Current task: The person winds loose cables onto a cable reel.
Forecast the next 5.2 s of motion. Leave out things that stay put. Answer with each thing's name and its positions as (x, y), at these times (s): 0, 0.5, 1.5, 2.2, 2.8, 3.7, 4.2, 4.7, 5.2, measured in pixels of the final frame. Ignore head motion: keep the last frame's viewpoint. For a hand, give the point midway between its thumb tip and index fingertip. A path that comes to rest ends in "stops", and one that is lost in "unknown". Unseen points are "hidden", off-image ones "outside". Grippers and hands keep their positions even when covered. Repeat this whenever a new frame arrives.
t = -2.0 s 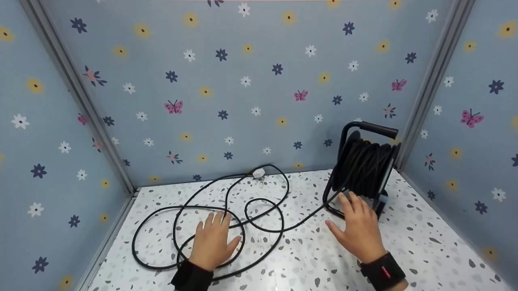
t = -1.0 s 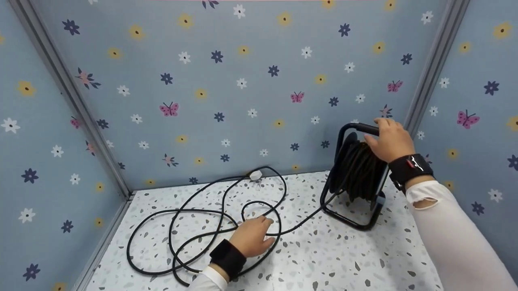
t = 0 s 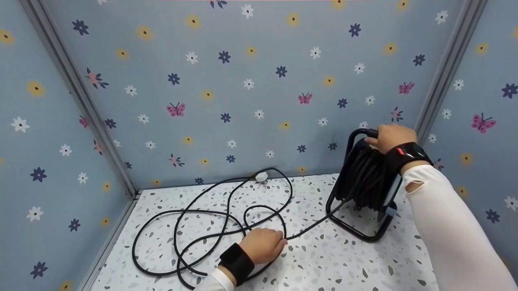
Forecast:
black cable reel: (365, 181) (359, 190) (330, 209) stops
left hand: (276, 239) (264, 247) (231, 264) (245, 268) (243, 267) (241, 266) (254, 251) (276, 232) (290, 219)
right hand: (367, 139) (361, 144) (332, 159) (335, 153) (380, 188) (350, 245) (341, 251) (346, 244) (354, 225)

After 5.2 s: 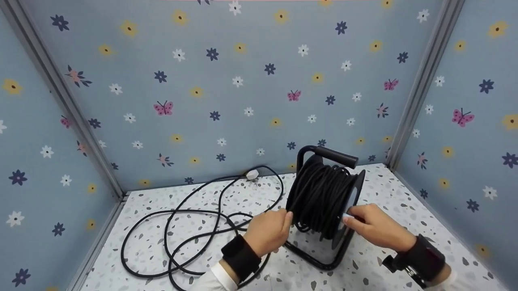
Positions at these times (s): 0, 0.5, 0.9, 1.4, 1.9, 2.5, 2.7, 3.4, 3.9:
left hand: (282, 215) (238, 201) (231, 220) (235, 232) (267, 214) (261, 189) (256, 194) (255, 209) (278, 186)
right hand: (343, 219) (344, 218) (346, 213) (354, 192) (361, 178) (359, 180) (359, 181) (352, 198) (347, 214)

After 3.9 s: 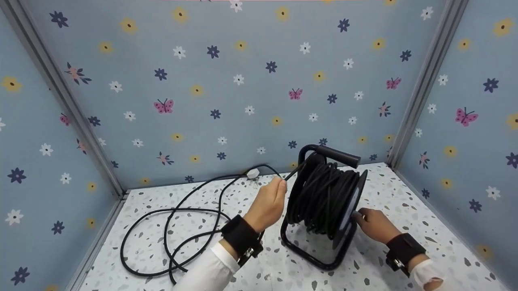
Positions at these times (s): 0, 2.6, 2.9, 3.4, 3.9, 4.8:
left hand: (279, 185) outside (238, 281) (253, 257) (264, 236) (282, 205)
right hand: (349, 214) (338, 237) (335, 246) (334, 241) (341, 219) (356, 189)

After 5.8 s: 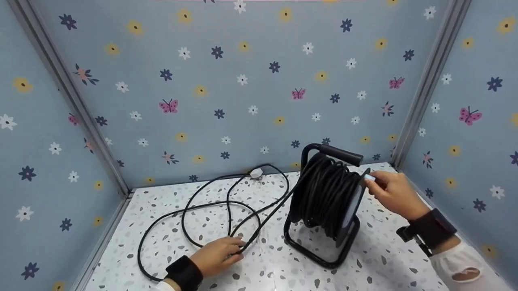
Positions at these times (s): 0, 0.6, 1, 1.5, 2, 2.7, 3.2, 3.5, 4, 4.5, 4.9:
left hand: (237, 252) (222, 212) (235, 216) (264, 235) (285, 213) (267, 228) (252, 256) (262, 267) (280, 255) (289, 237) (290, 233)
right hand: (359, 179) (361, 175) (363, 177) (362, 182) (357, 203) (351, 212) (350, 212) (350, 214) (345, 227) (341, 241) (338, 244)

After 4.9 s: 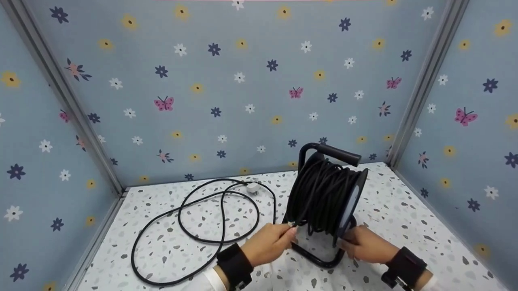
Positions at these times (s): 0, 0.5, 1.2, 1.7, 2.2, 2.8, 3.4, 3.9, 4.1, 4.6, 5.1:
black cable with white plug: (209, 228) (209, 227) (204, 231) (204, 231) (203, 231) (202, 228) (202, 227) (197, 229) (191, 231) (174, 234) (169, 238)
left hand: (287, 233) (258, 241) (272, 239) (279, 225) (281, 219) (248, 213) (218, 220) (207, 225) unknown
right hand: (335, 244) (335, 245) (334, 239) (341, 224) (348, 202) stops

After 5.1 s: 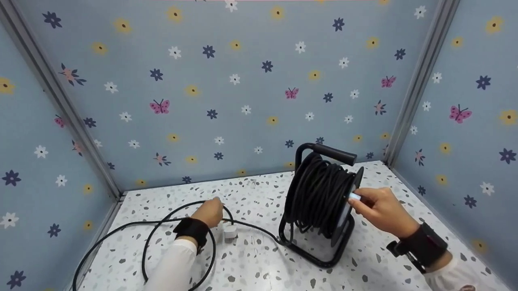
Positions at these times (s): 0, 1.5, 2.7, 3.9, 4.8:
black cable with white plug: (167, 241) (159, 250) (162, 250) (173, 247) (175, 247)
left hand: (217, 206) (240, 281) (255, 263) (279, 238) (245, 261)
right hand: (344, 200) (350, 187) (356, 179) (342, 218) (339, 222)

